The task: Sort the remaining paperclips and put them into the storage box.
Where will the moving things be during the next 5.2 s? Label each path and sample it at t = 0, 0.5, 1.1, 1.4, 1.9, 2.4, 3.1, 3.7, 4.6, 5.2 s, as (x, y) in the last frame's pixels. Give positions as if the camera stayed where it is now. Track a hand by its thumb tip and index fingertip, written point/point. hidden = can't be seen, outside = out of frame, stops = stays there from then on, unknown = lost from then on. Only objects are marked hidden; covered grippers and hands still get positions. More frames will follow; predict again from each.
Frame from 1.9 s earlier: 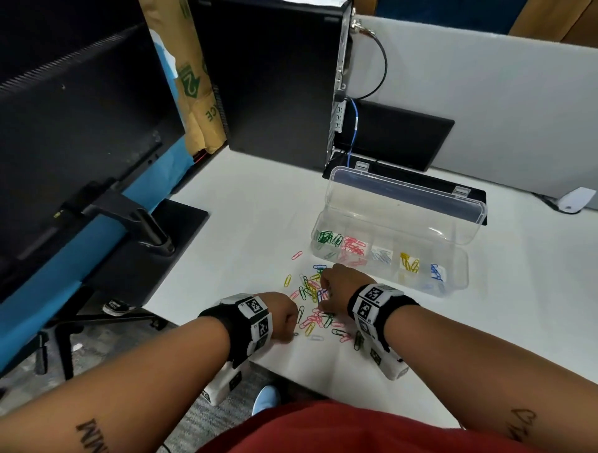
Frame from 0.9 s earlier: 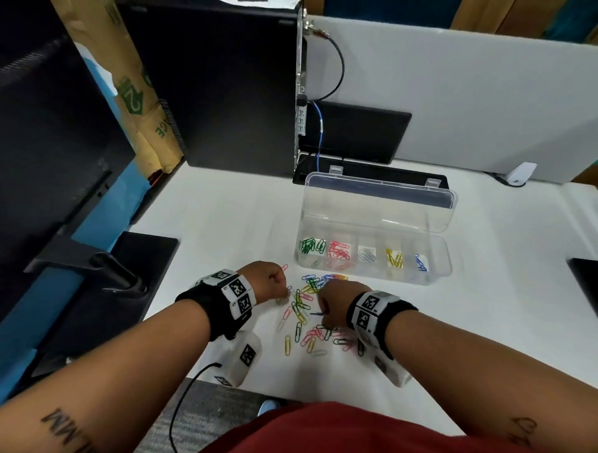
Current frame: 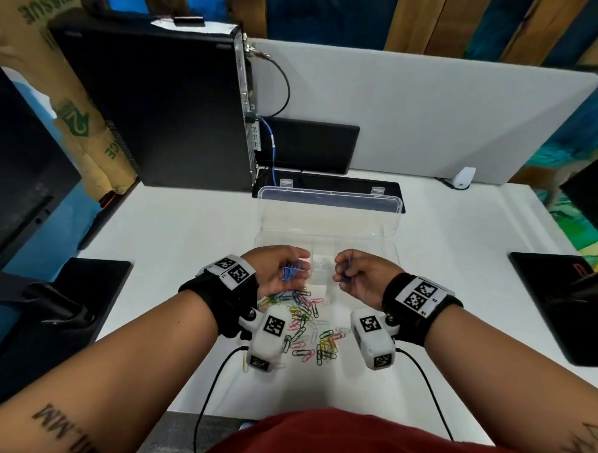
bunch of blue paperclips: (291, 272) (359, 256) (379, 262) hidden hidden hidden hidden hidden hidden hidden
bunch of blue paperclips: (345, 271) (404, 260) (385, 264) hidden hidden hidden hidden hidden hidden hidden
left hand: (298, 258)/(309, 258) (363, 219)/(377, 242) (381, 216)/(388, 236) (368, 241)/(368, 250) (304, 315)/(308, 310) (317, 334)/(324, 317) (322, 330)/(317, 314) (308, 327)/(315, 330) (295, 269)/(294, 281) (307, 332)/(313, 316)
right hand: (345, 274)/(337, 262) (410, 247)/(392, 246) (403, 246)/(388, 242) (401, 257)/(399, 260) (360, 313)/(351, 315) (344, 325)/(338, 322) (341, 335)/(347, 334) (354, 337)/(355, 331) (347, 304)/(341, 306) (335, 314)/(341, 314)

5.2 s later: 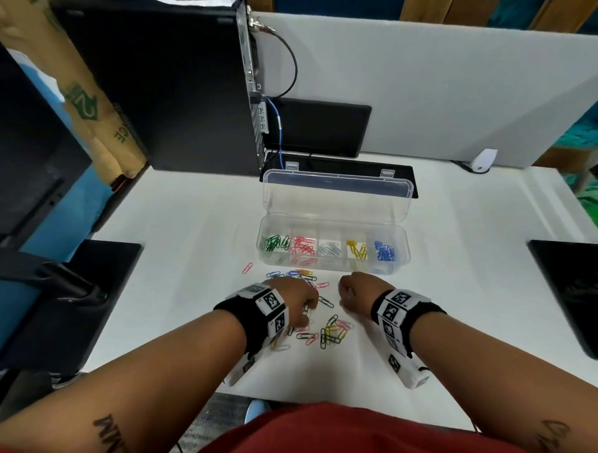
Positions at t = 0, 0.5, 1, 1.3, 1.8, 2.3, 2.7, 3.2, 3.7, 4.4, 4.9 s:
bunch of white paperclips: hidden hidden hidden hidden hidden hidden (369, 328) (350, 318) hidden hidden hidden
left hand: (311, 317)/(317, 301) (312, 314)/(317, 302) (310, 314)/(310, 306) (305, 308)/(308, 307) (307, 311)/(308, 310) (309, 290)/(311, 283) (310, 274)/(312, 289) (303, 265)/(318, 290) (301, 286)/(304, 297) (284, 351)/(287, 343) (285, 343)/(281, 342)
right hand: (340, 300)/(346, 300) (362, 323)/(367, 321) (366, 313)/(358, 317) (352, 324)/(352, 317) (350, 327)/(351, 325) (361, 312)/(344, 308) (347, 314)/(350, 323) (351, 311)/(332, 313) (343, 321)/(336, 321) (336, 334)/(332, 325) (343, 326)/(347, 329)

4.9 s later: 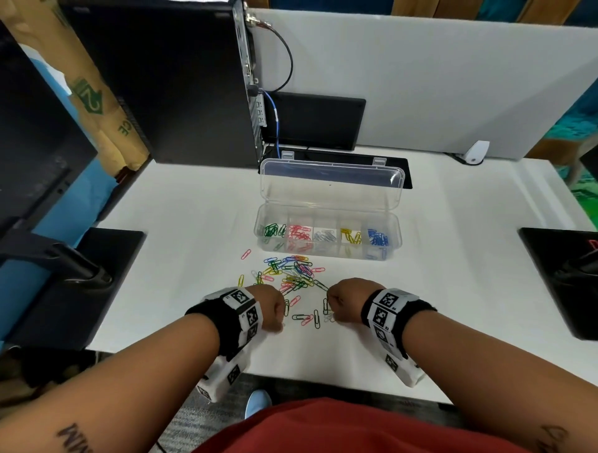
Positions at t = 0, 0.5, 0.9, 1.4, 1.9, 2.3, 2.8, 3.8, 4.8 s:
bunch of white paperclips: hidden (259, 268) (243, 278) hidden hidden hidden (314, 223) hidden hidden
bunch of white paperclips: hidden hidden hidden (322, 275) (331, 253) (339, 234) (342, 235) hidden hidden
left hand: (281, 323)/(277, 322) (275, 286)/(271, 280) (252, 273)/(261, 269) (246, 307)/(235, 301) (251, 303)/(241, 299) (279, 250)/(278, 243) (329, 208)/(326, 214) (307, 275)/(310, 272) (316, 284)/(315, 285)
right hand: (337, 308)/(340, 309) (337, 295)/(344, 294) (331, 281)/(326, 273) (319, 271)/(312, 270) (313, 262)/(307, 264) (328, 228)/(323, 231) (332, 231)/(331, 227) (341, 262)/(334, 264) (331, 291)/(330, 285)

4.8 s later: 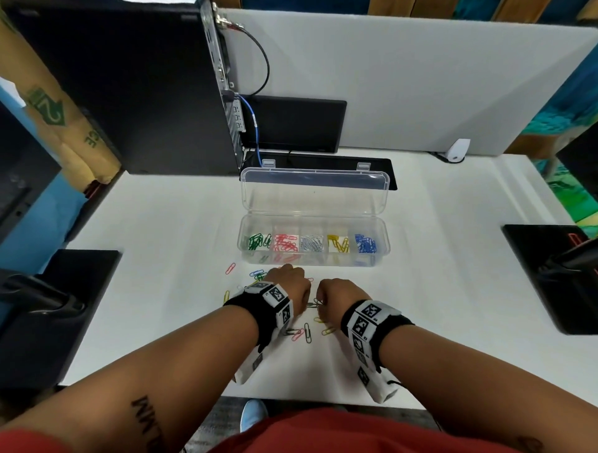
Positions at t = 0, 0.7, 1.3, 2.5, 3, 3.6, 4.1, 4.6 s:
left hand: (305, 296)/(304, 297) (277, 288)/(290, 293) (288, 328)/(291, 317) (278, 280)/(275, 287) (290, 299)/(295, 297) (285, 292)/(279, 285) (264, 292)/(260, 295) (285, 323)/(268, 313)
right hand: (321, 303)/(320, 296) (315, 311)/(311, 301) (328, 284)/(335, 279) (309, 288)/(309, 288) (315, 313)/(311, 307) (321, 294)/(310, 290) (309, 334)/(298, 330) (314, 333)/(316, 330)

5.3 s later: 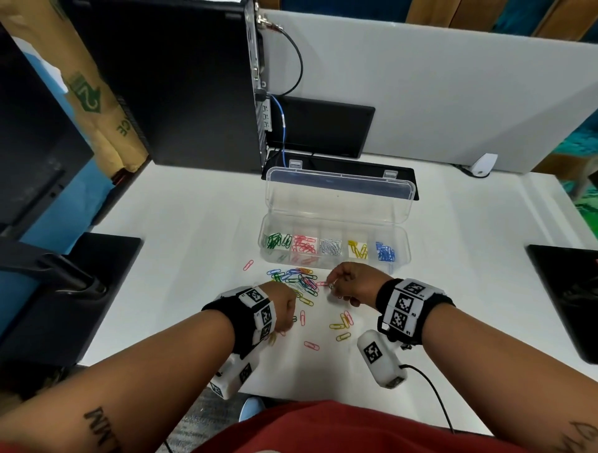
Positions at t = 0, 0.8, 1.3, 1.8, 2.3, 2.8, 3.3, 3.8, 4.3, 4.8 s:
bunch of green paperclips: (344, 276) (313, 240) (276, 237) hidden hidden hidden hidden hidden hidden hidden
left hand: (288, 318)/(287, 318) (271, 221)/(279, 225) (278, 192)/(281, 209) (263, 216)/(256, 228) (251, 265)/(246, 261) (254, 270)/(248, 271) (260, 281)/(261, 271) (268, 291)/(272, 292) (267, 287)/(265, 286) (252, 280)/(252, 280)
right hand: (333, 292)/(328, 285) (310, 225)/(301, 230) (293, 203)/(284, 217) (299, 221)/(292, 222) (343, 288)/(347, 293) (352, 313)/(353, 313) (349, 317)/(350, 315) (344, 292)/(340, 299) (319, 281)/(301, 261) (323, 289)/(319, 293)

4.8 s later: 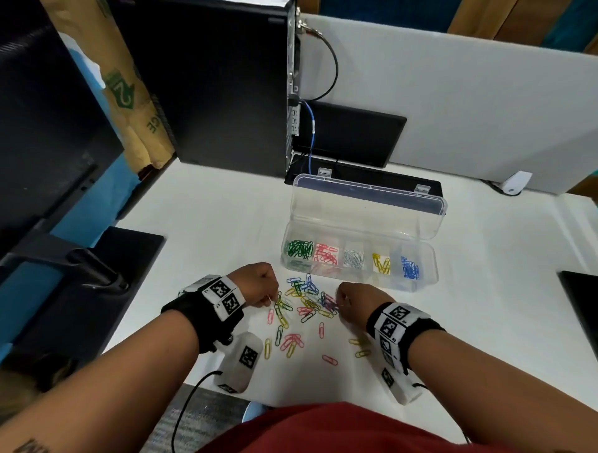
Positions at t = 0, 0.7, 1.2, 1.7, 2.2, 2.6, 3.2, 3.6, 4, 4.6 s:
left hand: (272, 288)/(274, 288) (329, 320)/(324, 315) (328, 323)/(325, 319) (321, 324)/(319, 321) (296, 298)/(300, 294) (305, 321)/(310, 317) (316, 333)/(317, 330) (283, 300)/(285, 297) (291, 294)/(294, 292) (302, 309)/(303, 308)
right hand: (343, 301)/(338, 305) (359, 308)/(346, 293) (355, 321)/(359, 318) (360, 311)/(348, 311) (338, 313)/(343, 310) (343, 321)/(346, 321) (363, 302)/(360, 308) (334, 299)/(334, 297) (332, 305)/(340, 302) (358, 312)/(365, 317)

